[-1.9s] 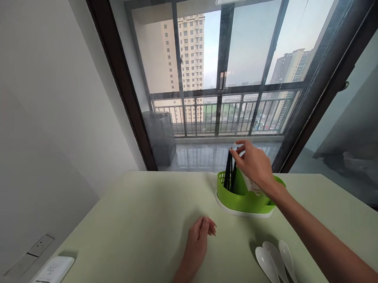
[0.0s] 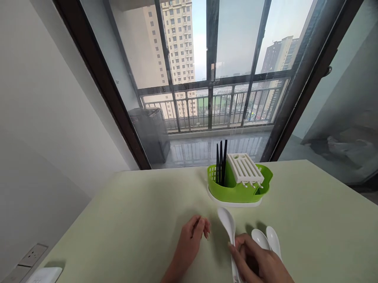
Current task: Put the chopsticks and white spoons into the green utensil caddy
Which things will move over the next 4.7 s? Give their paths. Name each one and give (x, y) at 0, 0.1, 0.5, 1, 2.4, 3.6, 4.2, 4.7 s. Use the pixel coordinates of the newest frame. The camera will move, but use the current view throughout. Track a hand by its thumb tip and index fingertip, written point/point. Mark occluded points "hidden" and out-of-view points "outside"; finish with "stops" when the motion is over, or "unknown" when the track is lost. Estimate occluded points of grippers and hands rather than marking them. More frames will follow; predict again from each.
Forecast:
white soup spoon: hidden (237, 235) (232, 230) (240, 182) (230, 185) (227, 185) stops
white soup spoon: (262, 243) (262, 243) (262, 243) (262, 243) (262, 243) (262, 243) (262, 243) (265, 252)
left hand: (204, 217)/(209, 231) (208, 221)/(214, 238) (221, 243)/(225, 253) (197, 218)/(210, 217) (200, 218)/(209, 224) (202, 217)/(208, 224) stops

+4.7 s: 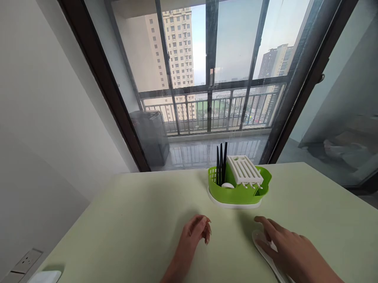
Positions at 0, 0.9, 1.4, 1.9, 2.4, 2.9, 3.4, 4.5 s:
white soup spoon: (266, 253) (239, 263) (237, 183) (216, 174) (210, 178) (213, 175) (215, 172) (210, 177)
right hand: (264, 235)/(255, 223) (242, 260)/(248, 270) (245, 178)/(246, 181) (217, 166)/(226, 170) (216, 178)/(219, 181) (220, 181)/(218, 183) (218, 188)/(213, 179) (214, 175)/(220, 178)

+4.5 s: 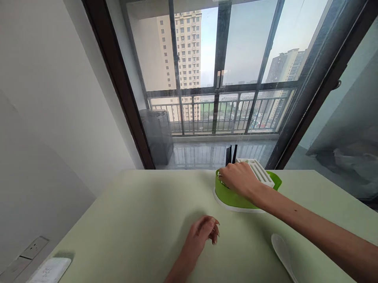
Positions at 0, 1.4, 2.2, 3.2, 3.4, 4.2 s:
right hand: (223, 175)/(228, 179) (226, 186)/(227, 183) (225, 184)/(226, 184) (219, 174)/(220, 172) (226, 176)/(223, 177) (234, 184)/(226, 183)

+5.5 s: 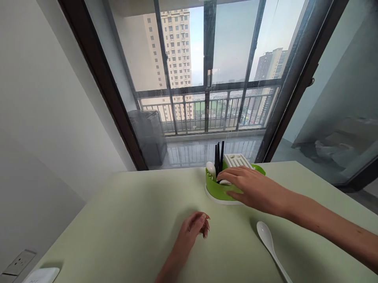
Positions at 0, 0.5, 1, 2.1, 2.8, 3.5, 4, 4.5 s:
white soup spoon: (270, 246) (270, 246) (247, 253) hidden (206, 173) (208, 174) (207, 170) (207, 170)
right hand: (228, 190)/(218, 183) (268, 233)/(259, 217) (244, 249)/(242, 253) (220, 170)/(214, 169) (212, 176)/(212, 177) (213, 178)/(211, 175) (225, 174)/(221, 171) (275, 204)/(272, 206)

